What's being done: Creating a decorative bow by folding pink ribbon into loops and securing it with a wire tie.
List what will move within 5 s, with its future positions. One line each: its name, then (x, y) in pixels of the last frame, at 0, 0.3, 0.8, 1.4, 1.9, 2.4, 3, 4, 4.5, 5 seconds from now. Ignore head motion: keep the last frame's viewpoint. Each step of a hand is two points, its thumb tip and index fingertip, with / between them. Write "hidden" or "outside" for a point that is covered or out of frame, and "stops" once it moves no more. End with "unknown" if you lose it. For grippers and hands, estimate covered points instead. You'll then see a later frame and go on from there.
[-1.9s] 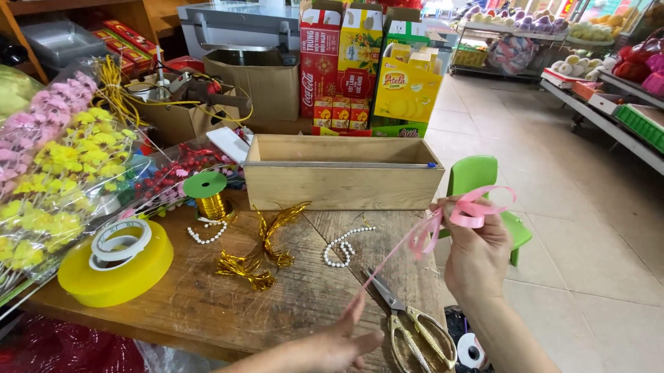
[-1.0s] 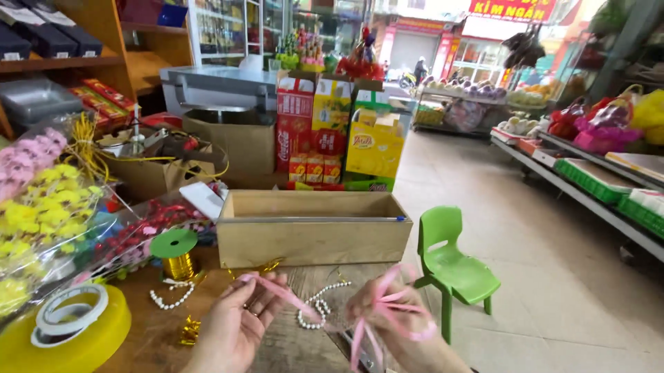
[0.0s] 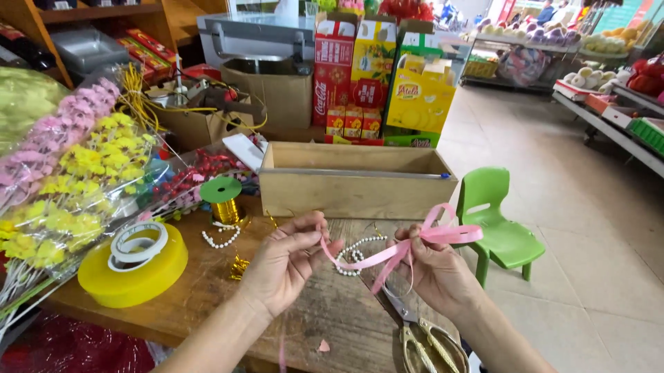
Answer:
pink ribbon bow: (420, 237) (403, 253) (385, 271) (385, 269) (387, 264) (385, 264) (383, 268) (389, 276) (410, 261) (399, 268)
left hand: (322, 239)/(323, 221) (342, 262)/(347, 245) (362, 291)/(368, 265) (367, 294)/(374, 249) (369, 289)/(375, 243) (371, 290)/(375, 244) (369, 293)/(375, 249) (352, 295)/(356, 254) (344, 283)/(338, 258) (347, 284)/(358, 265)
right hand: (409, 244)/(409, 238) (399, 257)/(397, 249) (377, 277)/(373, 269) (377, 273)/(372, 271) (382, 271)/(367, 253) (380, 271)/(370, 254) (375, 270)/(365, 257) (381, 280)/(379, 283) (402, 262)/(403, 253) (394, 271)/(392, 259)

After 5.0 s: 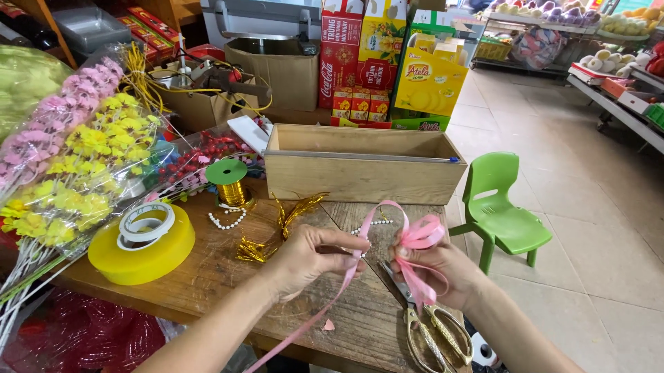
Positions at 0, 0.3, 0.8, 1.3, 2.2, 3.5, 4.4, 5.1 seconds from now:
pink ribbon bow: (407, 250) (394, 252) (389, 254) (389, 255) (387, 255) (501, 178) (429, 227) (434, 198)
left hand: (354, 265)/(365, 246) (364, 270)/(371, 239) (372, 266)/(379, 227) (373, 269)/(380, 226) (374, 270)/(383, 227) (327, 240)/(329, 200) (359, 253)/(362, 250) (376, 240)/(392, 254)
right hand: (401, 253)/(399, 242) (387, 255)/(386, 246) (382, 255)/(375, 248) (385, 256)/(374, 248) (378, 254)/(372, 248) (508, 157)/(496, 179) (421, 225)/(423, 217) (428, 197)/(432, 193)

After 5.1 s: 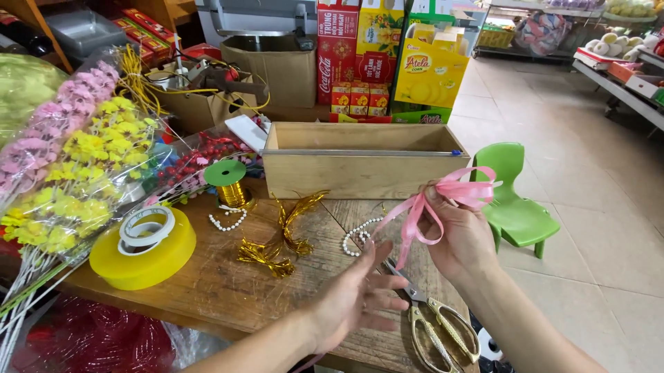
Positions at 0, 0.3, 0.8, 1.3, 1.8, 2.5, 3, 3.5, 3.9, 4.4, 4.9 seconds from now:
pink ribbon bow: (434, 195) (440, 194) (400, 225) (389, 241) (386, 243) (383, 245) (383, 246) (383, 253) (399, 248) (407, 255) (400, 247)
left hand: (374, 240)/(391, 253) (333, 213)/(365, 230) (328, 211)/(316, 200) (360, 246)/(363, 219) (363, 254)/(365, 220) (366, 264)/(369, 218) (371, 265)/(372, 220) (357, 271)/(369, 223) (357, 272)/(366, 255) (343, 258)/(357, 278) (326, 246)/(330, 240)
right hand: (428, 193)/(432, 189) (438, 190)/(441, 187) (395, 223)/(396, 216) (379, 241)/(381, 230) (373, 241)/(374, 229) (378, 233)/(359, 221) (364, 245)/(360, 225) (375, 257)/(375, 240) (391, 249)/(393, 232) (401, 252)/(398, 243) (395, 250)/(394, 240)

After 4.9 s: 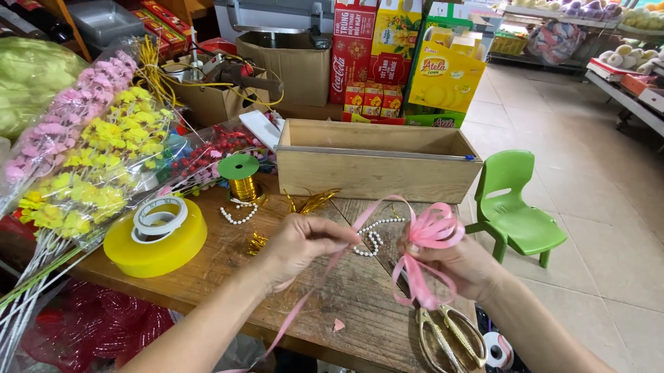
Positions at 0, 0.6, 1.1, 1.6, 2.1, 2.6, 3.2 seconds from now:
pink ribbon bow: (417, 249) (401, 246) (398, 248) stops
left hand: (343, 244)/(348, 238) (373, 270)/(381, 228) (379, 265)/(384, 217) stops
right hand: (410, 252)/(409, 241) (393, 245)/(392, 236) (391, 242)/(377, 239) (389, 244)/(372, 237) (390, 246)/(379, 241) stops

